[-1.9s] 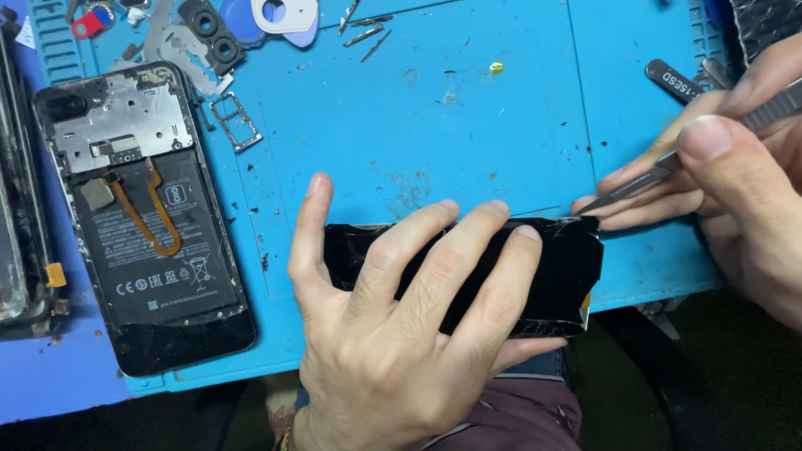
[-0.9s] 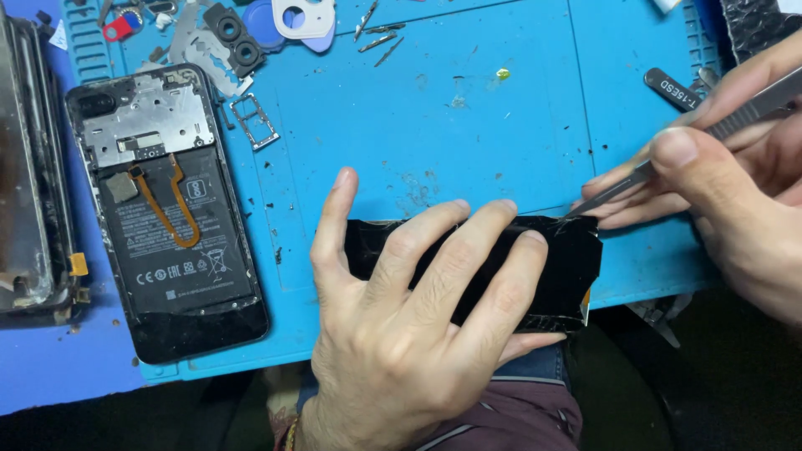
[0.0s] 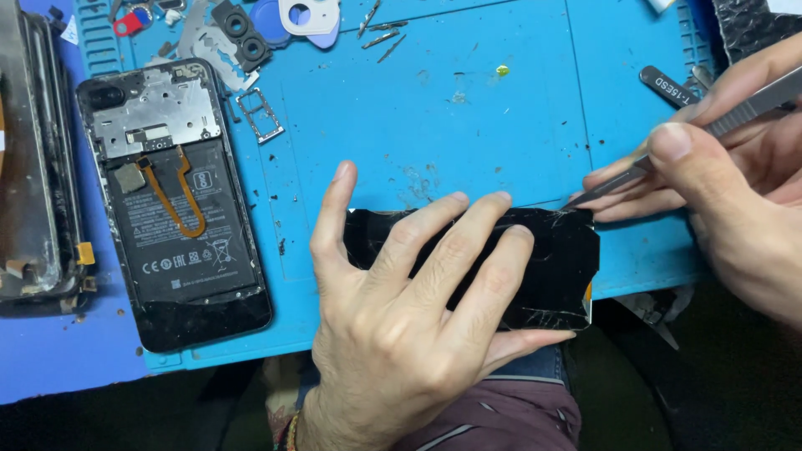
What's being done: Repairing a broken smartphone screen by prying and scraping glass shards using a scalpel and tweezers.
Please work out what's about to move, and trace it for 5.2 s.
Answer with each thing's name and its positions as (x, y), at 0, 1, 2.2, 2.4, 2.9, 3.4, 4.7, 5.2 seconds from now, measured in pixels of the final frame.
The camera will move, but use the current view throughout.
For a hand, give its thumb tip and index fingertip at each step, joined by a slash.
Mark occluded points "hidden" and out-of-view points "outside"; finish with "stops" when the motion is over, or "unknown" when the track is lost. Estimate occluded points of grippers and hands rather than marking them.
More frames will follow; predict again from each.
cracked black phone screen: (471, 268) (472, 266) (478, 275) (479, 287) (507, 329) (622, 135) (442, 439) (444, 210)
metal scalpel: (687, 143) (689, 136) (699, 117) (775, 94) (654, 224) (778, 242) (729, 298) (779, 97)
left hand: (588, 322)/(519, 236) (587, 329)/(519, 237) (595, 342)/(523, 241) (600, 359)/(533, 242) outside/(581, 372) outside/(316, 426) (325, 339)/(505, 305) (346, 116)/(512, 76)
right hand: (655, 120)/(680, 95) (647, 115)/(675, 91) (668, 98)/(693, 75) (790, 60)/(750, 44) (580, 277)/(579, 260) (760, 208)/(722, 177) outside/(752, 266) (788, 78)/(769, 82)

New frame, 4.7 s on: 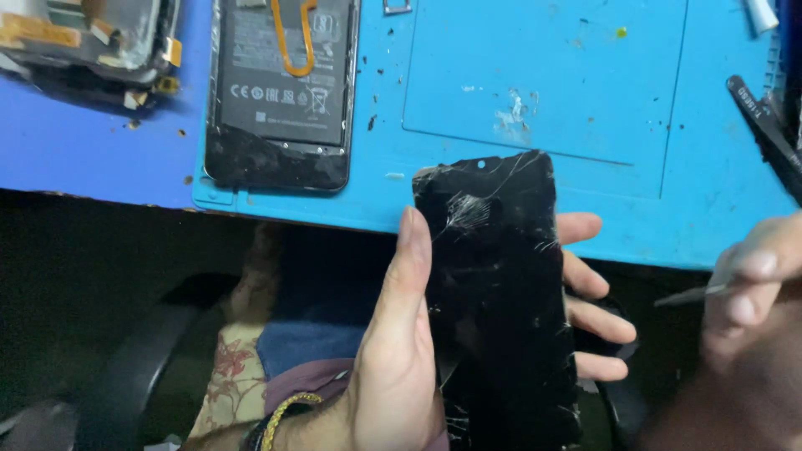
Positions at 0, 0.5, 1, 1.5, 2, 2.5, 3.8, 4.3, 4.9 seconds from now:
cracked black phone screen: (496, 319) (582, 96) (582, 99) (577, 109) (579, 93) (580, 100) (595, 86) (611, 82) (606, 100)
metal scalpel: (739, 283) outside (779, 117) (775, 117) (791, 117) (783, 116) (791, 119) (800, 118) outside
left hand: (411, 201)/(585, 215) outside (592, 44)/(649, 35) (591, 48)/(649, 49) (589, 32)/(655, 34) (592, 22)/(610, 12) (616, 20)/(656, 23) (630, 11)/outside (633, 38)/(633, 8)
right hand: outside/(762, 264) outside (773, 101)/outside (752, 102)/outside (786, 114)/outside (757, 86)/(794, 95) (766, 87)/outside (775, 79)/outside (794, 77)/outside

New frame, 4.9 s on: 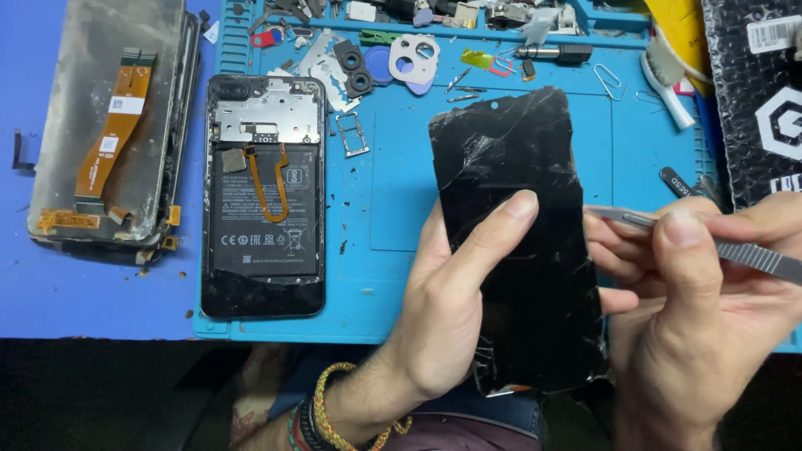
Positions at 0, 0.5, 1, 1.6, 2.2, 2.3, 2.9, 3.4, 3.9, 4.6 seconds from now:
cracked black phone screen: (520, 243) (523, 252) (522, 253) (524, 256) (533, 267) (533, 267) (535, 266) (532, 282) (531, 281) (533, 276)
metal scalpel: (702, 241) (713, 241) (706, 239) (717, 249) (721, 239) (719, 237) (718, 240) (725, 251) stops
left hand: (525, 207)/(537, 159) (534, 211)/(547, 180) (533, 209)/(542, 174) (534, 218)/(548, 172) (541, 224)/(552, 181) (543, 223)/(553, 181) (550, 229)/(569, 195) (552, 236)/(565, 185) (550, 235)/(562, 195) (548, 227)/(561, 185)
right hand: (682, 210)/(724, 231) (683, 211)/(726, 226) (689, 210)/(720, 225) (691, 226)/(719, 230) (709, 213)/(739, 222) (703, 211)/(734, 222) (696, 216)/(733, 226) (698, 225)/(726, 228) (690, 220)/(727, 229) (698, 218)/(738, 229)

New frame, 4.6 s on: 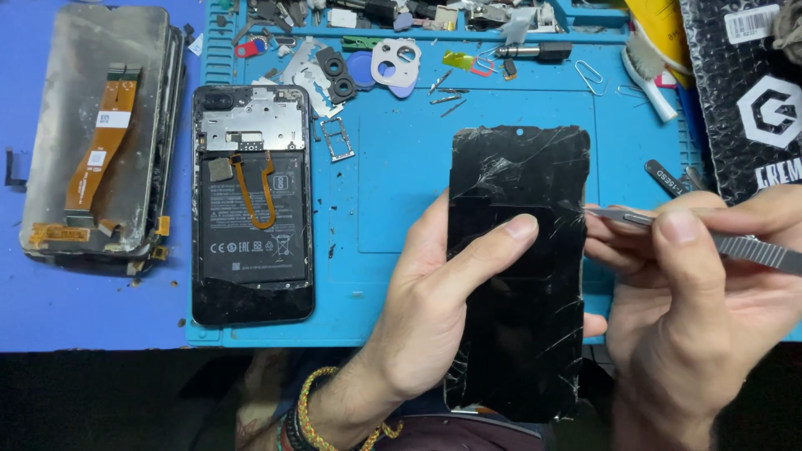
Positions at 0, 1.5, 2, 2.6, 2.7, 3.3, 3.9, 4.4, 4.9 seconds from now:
cracked black phone screen: (516, 273) (517, 279) (518, 276) (522, 279) (526, 280) (527, 327) (523, 324) stops
metal scalpel: (707, 238) (703, 241) (713, 239) (723, 246) (726, 248) (764, 251) (714, 231) (708, 233) (711, 238)
left hand: (527, 224)/(542, 182) (533, 231)/(545, 205) (531, 230)/(544, 186) (537, 237)/(565, 210) (537, 235)/(559, 234) (556, 234)/(548, 194) (540, 233)/(529, 195) (535, 230)/(528, 191) (536, 232)/(527, 188)
right hand: (678, 210)/(719, 219) (672, 217)/(713, 223) (690, 208)/(734, 220) (685, 211)/(728, 224) (687, 215)/(730, 226) (728, 225)/(752, 225) (683, 205)/(726, 209) (684, 208)/(721, 211) (676, 212)/(720, 213)

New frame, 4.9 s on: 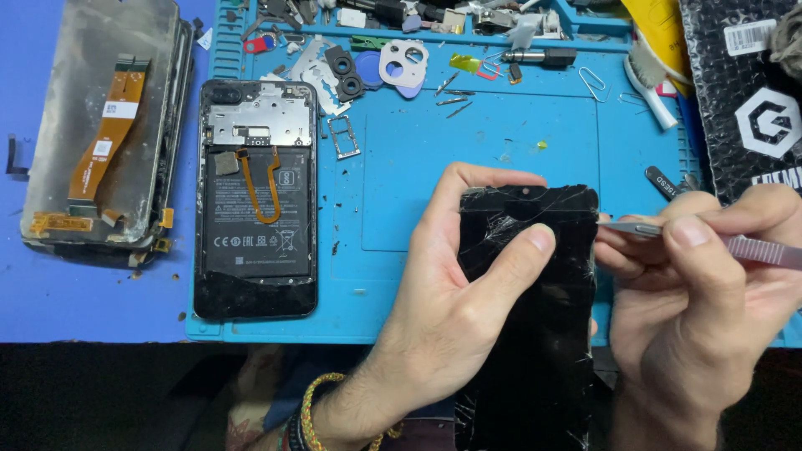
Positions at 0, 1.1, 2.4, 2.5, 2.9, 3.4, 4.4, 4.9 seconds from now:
cracked black phone screen: (526, 326) (529, 322) (532, 337) (533, 339) (536, 347) (528, 346) (536, 318) (539, 311)
metal scalpel: (714, 242) (710, 232) (712, 232) (711, 228) (685, 241) (666, 261) (731, 238) (732, 229)
left hand: (545, 231)/(535, 189) (546, 229)/(535, 187) (567, 250)/(560, 205) (565, 254)/(563, 207) (565, 261)/(568, 213) (557, 246)/(554, 205) (564, 234)/(541, 198) (562, 230)/(539, 199)
right hand: (680, 216)/(723, 218) (692, 203)/(731, 213) (620, 224)/(620, 224) (626, 226)/(622, 224) (617, 223)/(623, 245) (625, 242)/(623, 245) (756, 229)/(761, 220) (761, 218)/(764, 204)

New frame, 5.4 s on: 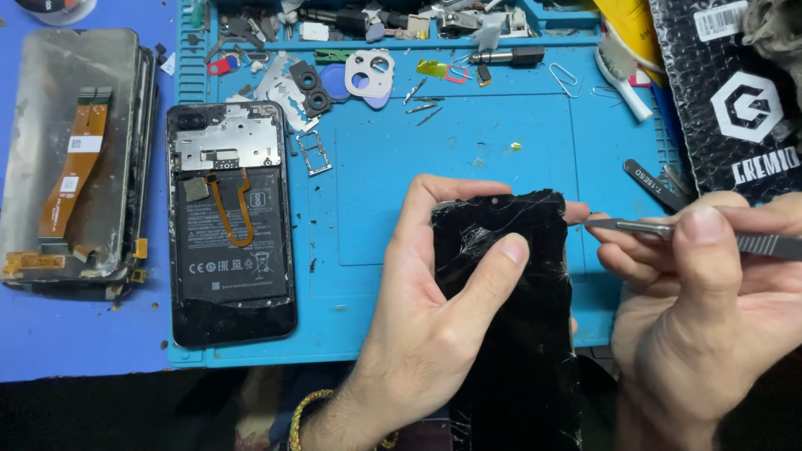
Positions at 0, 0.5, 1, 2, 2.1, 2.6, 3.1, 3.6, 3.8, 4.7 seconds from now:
cracked black phone screen: (506, 328) (504, 325) (512, 321) (531, 321) (532, 321) (523, 311) (510, 324) (504, 332) (501, 330) (504, 337)
metal scalpel: (708, 238) (676, 229) (675, 228) (689, 226) (691, 224) (686, 225) (678, 248) (673, 283) (672, 285) (676, 300)
left hand: (526, 242)/(504, 210) (521, 243)/(509, 207) (526, 245)/(510, 203) (539, 243)/(516, 197) (539, 242)/(517, 196) (527, 238)/(502, 188) (522, 239)/(498, 196) (521, 247)/(504, 194) (520, 247)/(500, 195) (525, 256)/(508, 204)
right hand: (705, 204)/(731, 211) (699, 206)/(696, 208) (692, 208)/(689, 205) (696, 199)/(708, 205) (698, 198)/(708, 206) (683, 204)/(695, 202) (660, 220)/(664, 221) (649, 244)/(665, 254) (645, 240)/(662, 244) (654, 245)/(675, 255)

